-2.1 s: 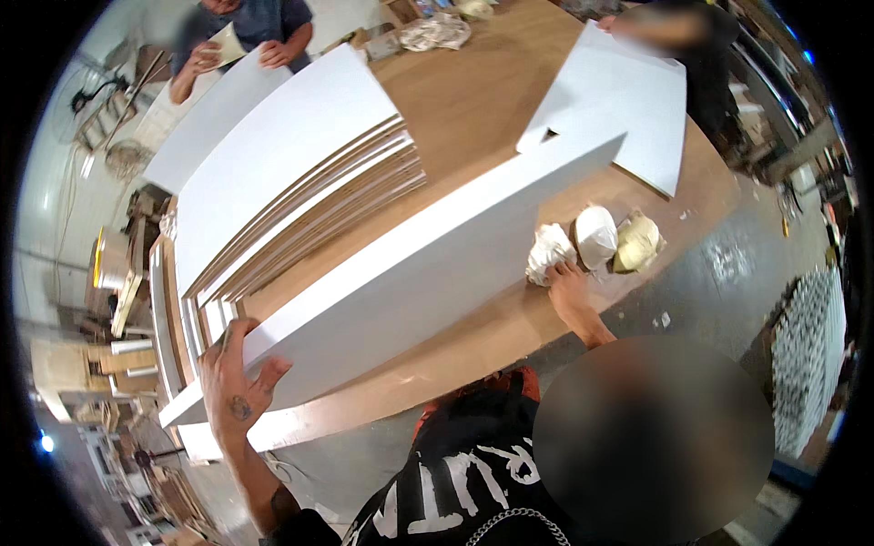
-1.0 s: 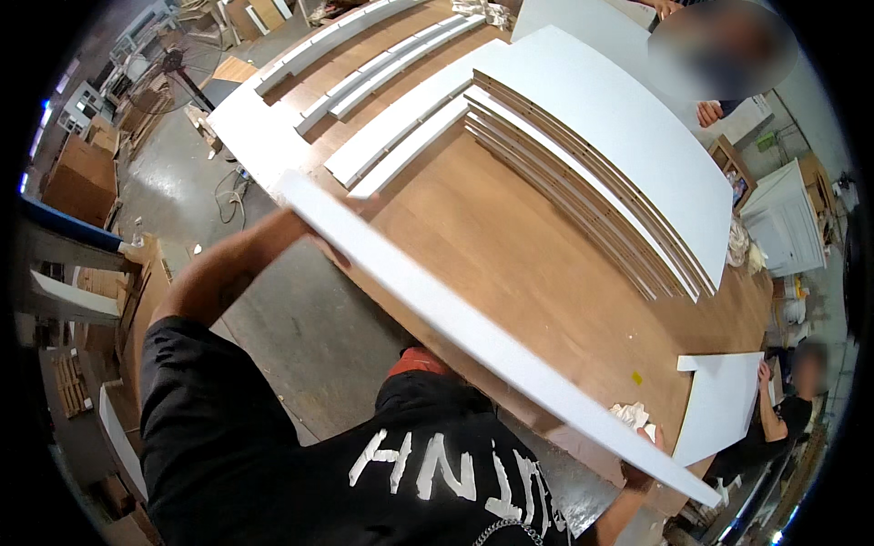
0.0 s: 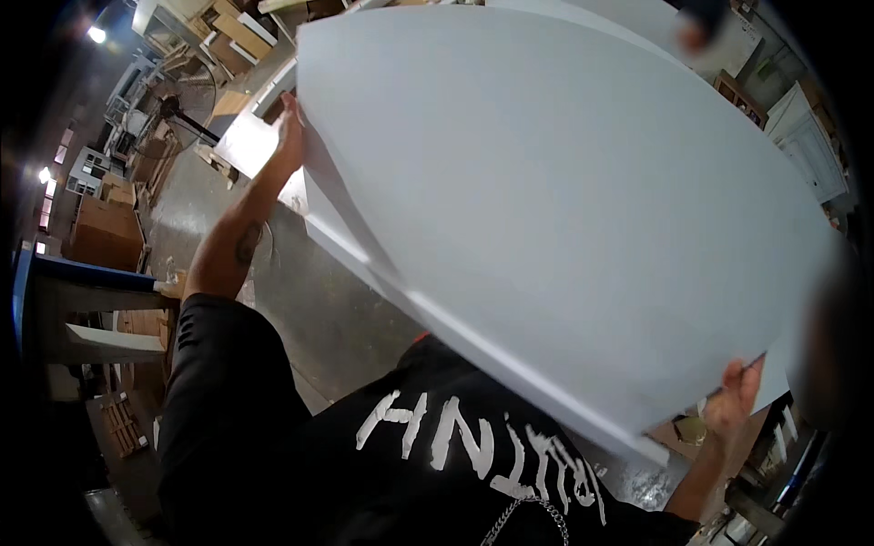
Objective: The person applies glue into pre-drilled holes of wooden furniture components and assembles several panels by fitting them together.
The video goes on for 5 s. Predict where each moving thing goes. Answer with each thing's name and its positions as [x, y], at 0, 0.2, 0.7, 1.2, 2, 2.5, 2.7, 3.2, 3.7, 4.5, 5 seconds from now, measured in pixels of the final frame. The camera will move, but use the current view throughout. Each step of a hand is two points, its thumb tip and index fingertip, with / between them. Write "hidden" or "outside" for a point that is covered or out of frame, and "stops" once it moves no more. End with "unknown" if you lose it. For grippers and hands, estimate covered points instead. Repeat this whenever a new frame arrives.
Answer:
large white wooden panel with drilled edge: [539, 225] [515, 204] [511, 228] [575, 283] [422, 240] [482, 255] [486, 252] [514, 235] [308, 134] [276, 137] [279, 131]
yellow glue piping bag: [700, 418] [700, 418] [700, 418] [700, 418] [687, 406] [772, 465] [765, 487] [709, 439] [340, 52] [308, 77] [311, 76]
left hand: [288, 96]/[312, 94] [275, 122]/[290, 121] [256, 149]/[264, 139] [222, 112]/[253, 100] [240, 83]/[246, 79] [236, 107]/[243, 96] unknown
right hand: [736, 368]/[747, 329] [681, 336]/[687, 322] [710, 321]/[704, 300] [712, 360]/[704, 340] [702, 411]/[698, 416] [774, 488]/[777, 483] [765, 515]/[783, 481] outside/[788, 416] [381, 49]/[410, 5] [297, 79]/[397, 25] [306, 74]/[403, 23]

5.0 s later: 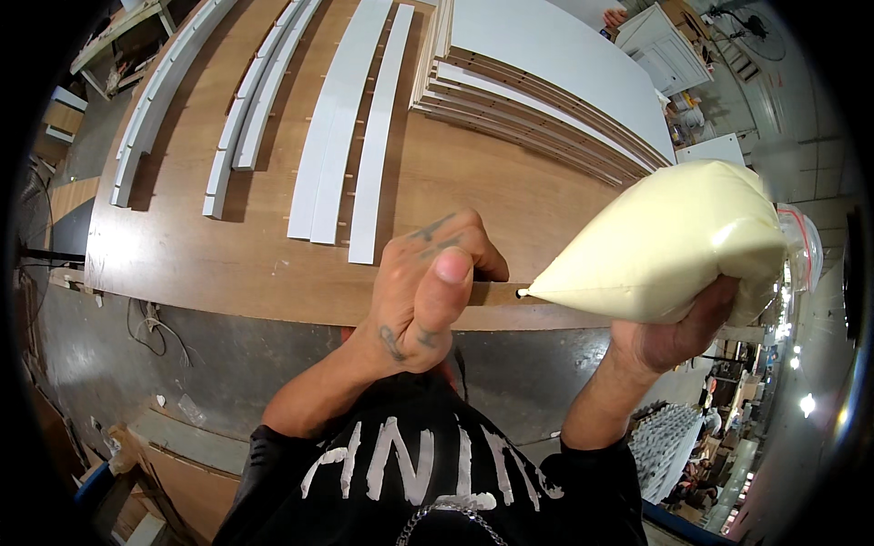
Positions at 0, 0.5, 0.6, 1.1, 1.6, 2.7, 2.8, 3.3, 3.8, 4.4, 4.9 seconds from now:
large white wooden panel with drilled edge: [503, 296] [499, 294] [499, 296] [495, 305] [595, 312] [572, 315] [573, 315] [607, 304] [584, 290] [589, 290] [588, 296]
yellow glue piping bag: [672, 246] [675, 248] [676, 251] [671, 260] [719, 280] [707, 286] [706, 287] [732, 286] [727, 264] stops
left hand: [456, 255]/[485, 280] [458, 254]/[485, 283] [459, 254]/[484, 284] [447, 266]/[480, 290] [433, 285]/[473, 296] [416, 299]/[459, 301] [417, 299]/[459, 302] [395, 278]/[446, 291] [353, 260]/[414, 281] [352, 253]/[420, 278] [348, 264]/[416, 291]
right hand: [730, 285]/[729, 207] [722, 297]/[736, 217] [718, 305]/[731, 220] [688, 307]/[715, 220] [763, 317]/[764, 256] [734, 332]/[754, 270] [732, 331]/[750, 269] [770, 313]/[768, 265] [756, 284]/[751, 239] [754, 288]/[753, 245] [753, 294]/[752, 247]

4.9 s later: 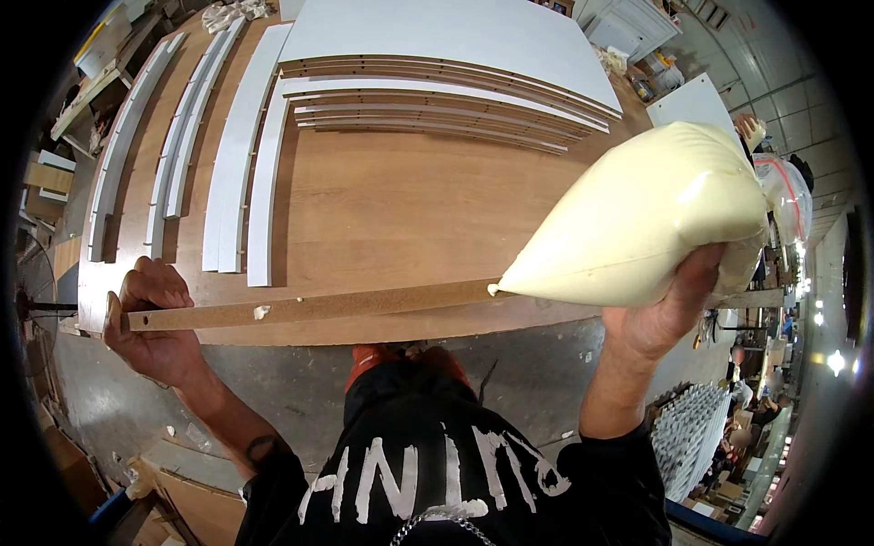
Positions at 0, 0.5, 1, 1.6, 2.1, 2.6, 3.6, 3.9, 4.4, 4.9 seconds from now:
large white wooden panel with drilled edge: [426, 296] [452, 290] [439, 299] [437, 301] [440, 301] [536, 276] [639, 265] [638, 267] [641, 269] [667, 267]
yellow glue piping bag: [649, 218] [725, 230] [695, 224] [697, 226] [696, 227] [714, 200] [715, 214] [717, 218] [717, 221] [741, 226]
left hand: [105, 296]/[154, 310] [103, 297]/[143, 311] [101, 297]/[140, 314] [101, 299]/[140, 315] [105, 300]/[140, 316] [210, 466]/[169, 337] [661, 273]/[667, 251] stops
right hand: [713, 253]/[701, 166] [777, 244]/[757, 195] [746, 241]/[735, 190] [740, 246]/[737, 193] [740, 247]/[736, 195] [761, 209]/[744, 176] [755, 226]/[740, 187] [756, 232]/[741, 190] [755, 236]/[741, 194] [776, 237]/[764, 203]

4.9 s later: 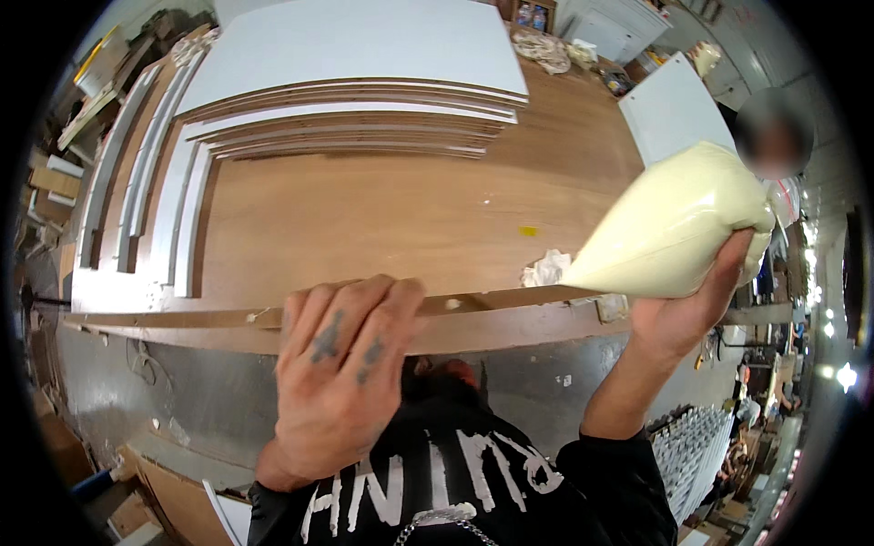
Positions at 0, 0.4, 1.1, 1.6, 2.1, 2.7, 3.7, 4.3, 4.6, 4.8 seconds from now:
large white wooden panel with drilled edge: [417, 307] [460, 305] [461, 311] [461, 315] [448, 294] [423, 287] [436, 300] [459, 304] [381, 309] [292, 303]
yellow glue piping bag: [672, 225] [693, 246] [689, 251] [686, 254] [703, 300] [617, 293] [608, 302] stops
white glue piping bag: hidden hidden hidden hidden [582, 277] [582, 277] [577, 265] [589, 234] [691, 258] [719, 282]
left hand: [411, 323]/[410, 288] [400, 323]/[392, 290] [398, 330]/[391, 294] [393, 333]/[386, 301] [343, 297]/[334, 266] [315, 293]/[295, 261] [335, 313]/[317, 282] [386, 316]/[360, 289] [362, 299]/[344, 267] [217, 298]/[207, 276]
right hand: [742, 240]/[719, 179] [743, 255]/[737, 209] unknown

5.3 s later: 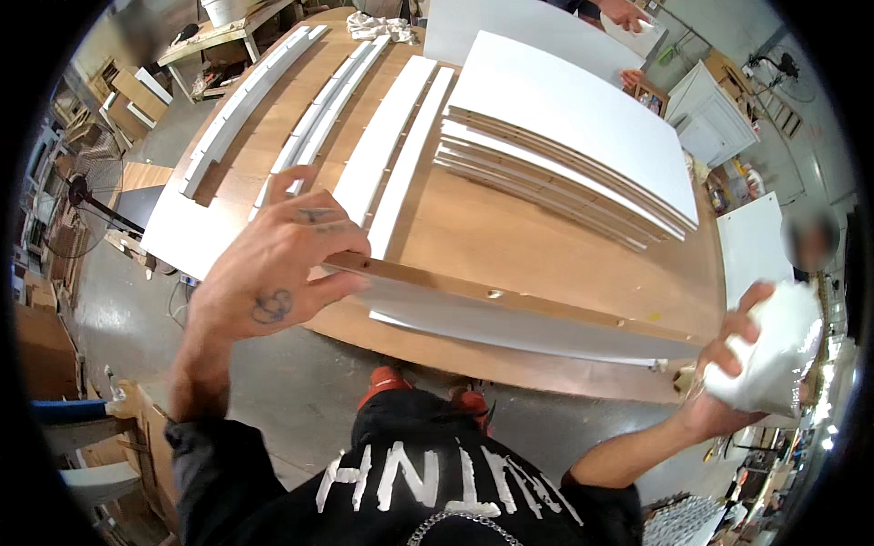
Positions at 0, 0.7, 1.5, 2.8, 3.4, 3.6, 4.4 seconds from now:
large white wooden panel with drilled edge: [485, 311] [387, 295] [374, 308] [386, 301] [414, 296] [422, 295] [467, 304]
white glue piping bag: [767, 348] [431, 218] [379, 238] [475, 264] [552, 280] [579, 286] [643, 315]
left hand: [362, 292]/[360, 263] [357, 292]/[361, 269] [349, 308]/[356, 286] [346, 306]/[357, 284] [343, 299]/[352, 272] [338, 294]/[350, 269] [321, 283]/[339, 259]
right hand: [793, 386]/[777, 282] [412, 261]/[525, 158] [347, 261]/[529, 132] [451, 284]/[624, 179] [538, 301]/[675, 228] [563, 306]/[689, 241] [623, 330]/[716, 295]

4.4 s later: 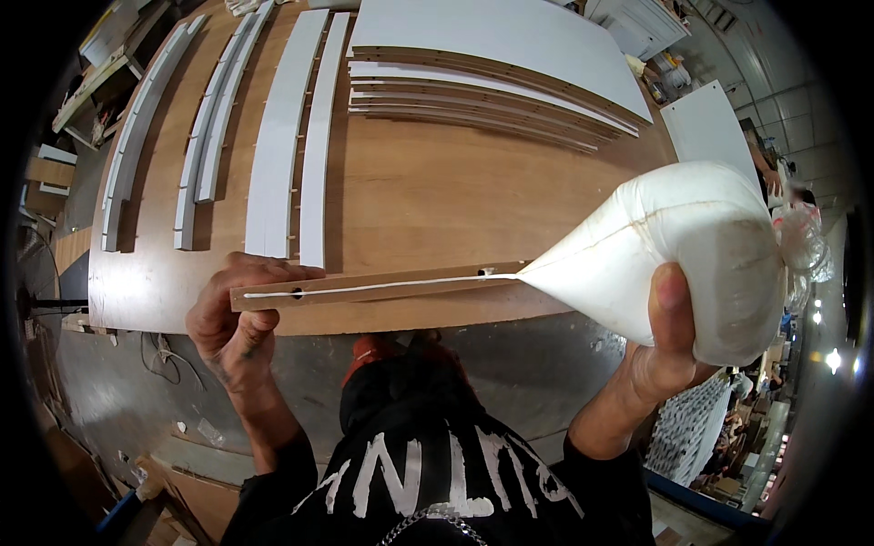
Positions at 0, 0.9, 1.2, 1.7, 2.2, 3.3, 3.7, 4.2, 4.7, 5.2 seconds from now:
large white wooden panel with drilled edge: [451, 280] [500, 275] [506, 277] [498, 274] [500, 273] [505, 278] [502, 275] [502, 272] [491, 270] [499, 269]
white glue piping bag: [672, 257] [712, 267] [721, 267] [731, 267] [738, 266] [748, 270] [750, 274] [754, 273] stops
left hand: [262, 320]/[274, 274] [239, 322]/[237, 268] [224, 324]/[232, 275] [201, 317]/[213, 273] [192, 318]/[198, 271] [182, 321]/[183, 278] [174, 317]/[175, 278] [164, 321]/[165, 277] [150, 323]/[148, 276] [149, 321]/[150, 272]
right hand: [649, 275]/[737, 222] [712, 274]/[764, 238] [724, 273]/[771, 241] [733, 273]/[768, 248] [743, 271]/[778, 256] [756, 269]/[772, 265] [757, 273]/[776, 272] [758, 272]/[772, 272] [759, 272]/[774, 274] [763, 270]/[776, 278]

